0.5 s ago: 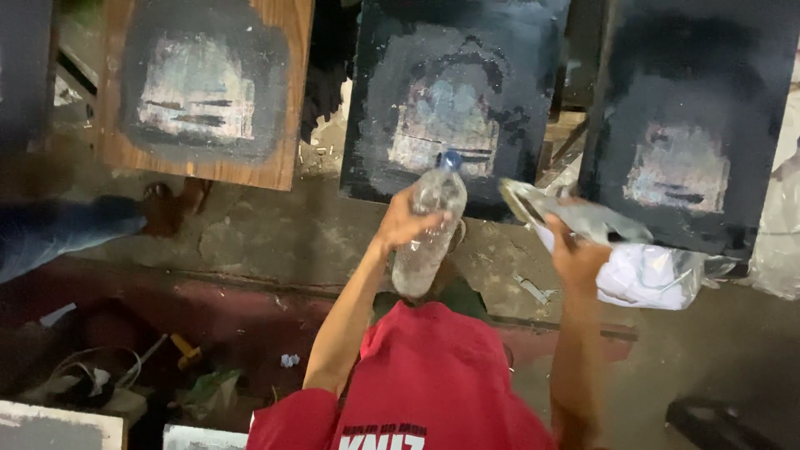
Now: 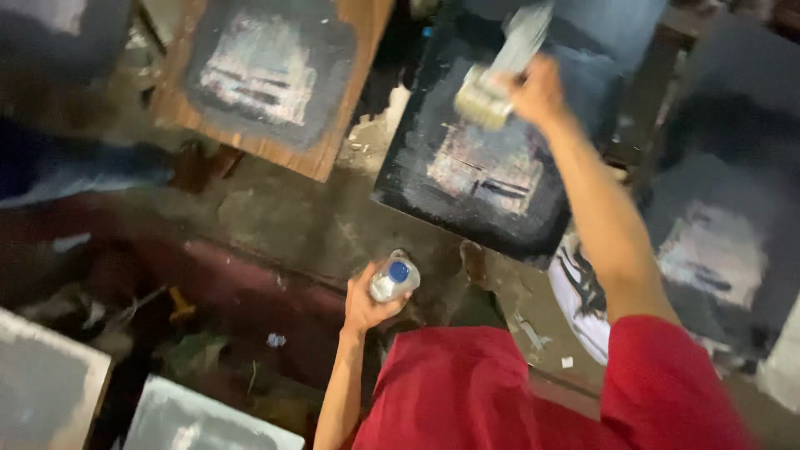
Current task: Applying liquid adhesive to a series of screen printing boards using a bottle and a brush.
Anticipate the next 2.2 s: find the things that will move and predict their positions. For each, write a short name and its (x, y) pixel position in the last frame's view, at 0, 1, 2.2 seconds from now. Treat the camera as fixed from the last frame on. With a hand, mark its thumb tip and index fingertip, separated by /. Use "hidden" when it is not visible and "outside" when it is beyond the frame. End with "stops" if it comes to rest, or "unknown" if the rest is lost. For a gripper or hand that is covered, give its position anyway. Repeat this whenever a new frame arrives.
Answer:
clear plastic bottle with blue cap: (392, 280) (432, 337) (436, 340)
wide brush with gray handle: (505, 67) (406, 173) (673, 24)
left hand: (409, 294)/(395, 265) (439, 331)/(415, 333) (439, 338)/(417, 331)
right hand: (494, 79)/(511, 83) (415, 178)/(400, 169) (643, 28)/(660, 23)

